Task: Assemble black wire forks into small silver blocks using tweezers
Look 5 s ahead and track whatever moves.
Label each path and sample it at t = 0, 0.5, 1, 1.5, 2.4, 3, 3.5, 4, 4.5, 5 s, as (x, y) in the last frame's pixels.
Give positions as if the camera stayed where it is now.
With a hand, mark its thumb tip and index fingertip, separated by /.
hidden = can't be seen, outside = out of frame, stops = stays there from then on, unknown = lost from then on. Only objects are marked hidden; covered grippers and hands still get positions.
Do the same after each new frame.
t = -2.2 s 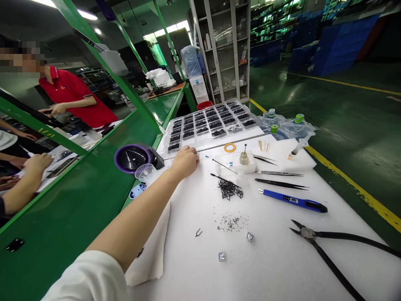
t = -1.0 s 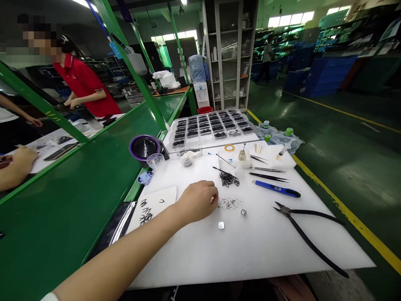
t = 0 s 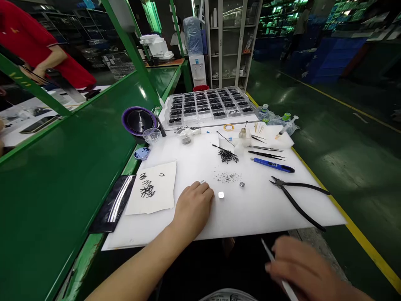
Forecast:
long silver tweezers: (279, 269) (250, 199) (260, 198) (259, 206) (255, 206) stops
left hand: (210, 195)/(211, 202) (216, 178)/(213, 181) (216, 183)/(218, 186) (213, 182)/(216, 185) (213, 183)/(215, 187) (213, 184)/(215, 188) (216, 191)/(219, 193) (220, 198)/(220, 196) stops
right hand: (278, 270)/(262, 270) (236, 199)/(236, 198) (238, 198)/(235, 194) (239, 202)/(236, 197) (236, 199)/(233, 195) stops

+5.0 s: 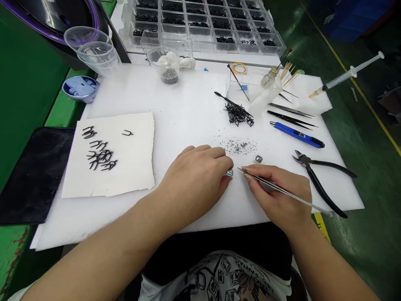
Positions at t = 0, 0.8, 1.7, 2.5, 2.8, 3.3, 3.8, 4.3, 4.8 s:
long silver tweezers: (284, 191) (291, 192) (291, 190) (285, 197) (284, 197) (292, 193) (287, 186) stops
left hand: (227, 174)/(228, 173) (227, 172)/(231, 171) (228, 172)/(234, 172) stops
right hand: (250, 178)/(246, 173) (251, 181)/(247, 176) (249, 181)/(246, 175) (249, 184)/(242, 180) (248, 184)/(242, 181) (253, 185)/(250, 182) (250, 183)/(246, 180) stops

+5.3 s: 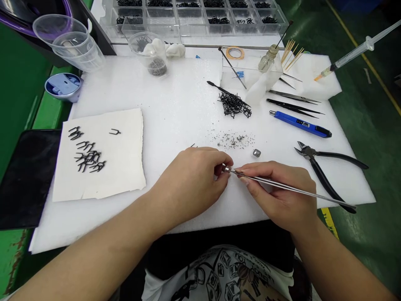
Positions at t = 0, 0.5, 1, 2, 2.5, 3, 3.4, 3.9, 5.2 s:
long silver tweezers: (291, 189) (290, 188) (289, 190) (295, 183) (260, 158) (256, 156) (255, 157) (254, 158) (259, 200)
small silver block: (227, 169) (228, 169) (227, 169) (222, 170) (193, 181) (196, 181) (196, 180) (196, 180) (202, 179)
left hand: (227, 171)/(232, 172) (225, 170)/(233, 173) (225, 171)/(235, 171) (221, 176)/(228, 172) (190, 185)/(196, 180) (195, 183)/(196, 179) (195, 183)/(197, 179) (196, 182)/(197, 177) (200, 181)/(203, 175)
right hand: (246, 180)/(243, 175) (245, 180)/(240, 176) (243, 181)/(238, 176) (250, 180)/(247, 170) (224, 160)/(223, 156) (221, 158)/(221, 155) (221, 159)/(219, 156) (221, 159)/(218, 157) (220, 188)/(212, 187)

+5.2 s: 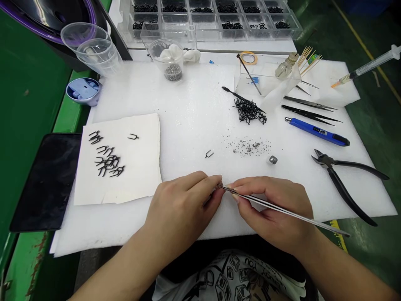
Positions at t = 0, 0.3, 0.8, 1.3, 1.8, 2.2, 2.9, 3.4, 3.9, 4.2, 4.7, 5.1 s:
long silver tweezers: (284, 211) (285, 211) (285, 209) (284, 209) (280, 211) (292, 198) (295, 173) (291, 172) (297, 199) (290, 208) (290, 205) (285, 212)
right hand: (240, 196)/(234, 195) (241, 195)/(234, 194) (240, 195)/(234, 193) (239, 196)/(235, 193) (239, 197)/(233, 194) (244, 192)/(243, 185) (254, 165)/(255, 161) (252, 164)/(252, 161) (247, 189)/(246, 185) (244, 194)/(240, 194) (243, 192)/(240, 188) (243, 200)/(237, 201)

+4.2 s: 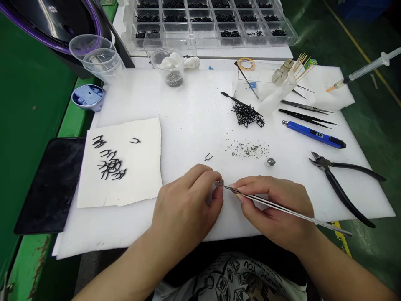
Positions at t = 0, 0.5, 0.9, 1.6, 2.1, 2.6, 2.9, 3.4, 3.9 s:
long silver tweezers: (287, 210) (287, 206) (283, 213) (281, 213) (287, 207) (284, 206) (283, 205) (282, 205) (277, 206)

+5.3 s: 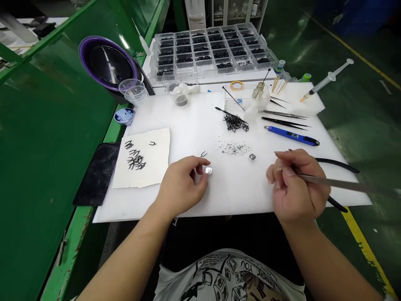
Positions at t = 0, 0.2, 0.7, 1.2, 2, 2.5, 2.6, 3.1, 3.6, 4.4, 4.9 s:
long silver tweezers: (326, 181) (275, 151) (247, 174) (223, 182) (238, 169) (228, 186) (226, 187) (230, 188) (224, 190) (227, 155) (229, 130)
small silver block: (252, 156) (252, 156) (223, 172) (211, 174) (217, 172) (209, 174) (209, 174) (211, 173) (208, 174) (275, 164) (275, 164)
black wire fork: (203, 154) (203, 154) (203, 154) (203, 154) (203, 154) (203, 154) (203, 154) (203, 154) (203, 154) (201, 149) (200, 144)
left hand: (206, 174)/(210, 166) (208, 176)/(211, 169) (209, 178)/(212, 170) (206, 177)/(212, 174) (208, 177)/(212, 173) (207, 177)/(210, 177) (206, 178)/(209, 179) (207, 177)/(212, 174) (206, 178)/(210, 177) (202, 156)/(206, 159) (196, 149)/(199, 148)
right hand: (287, 168)/(280, 158) (261, 163)/(263, 152) (226, 178)/(226, 172) (215, 180)/(212, 173) (222, 177)/(219, 171) (219, 179)/(209, 170) stops

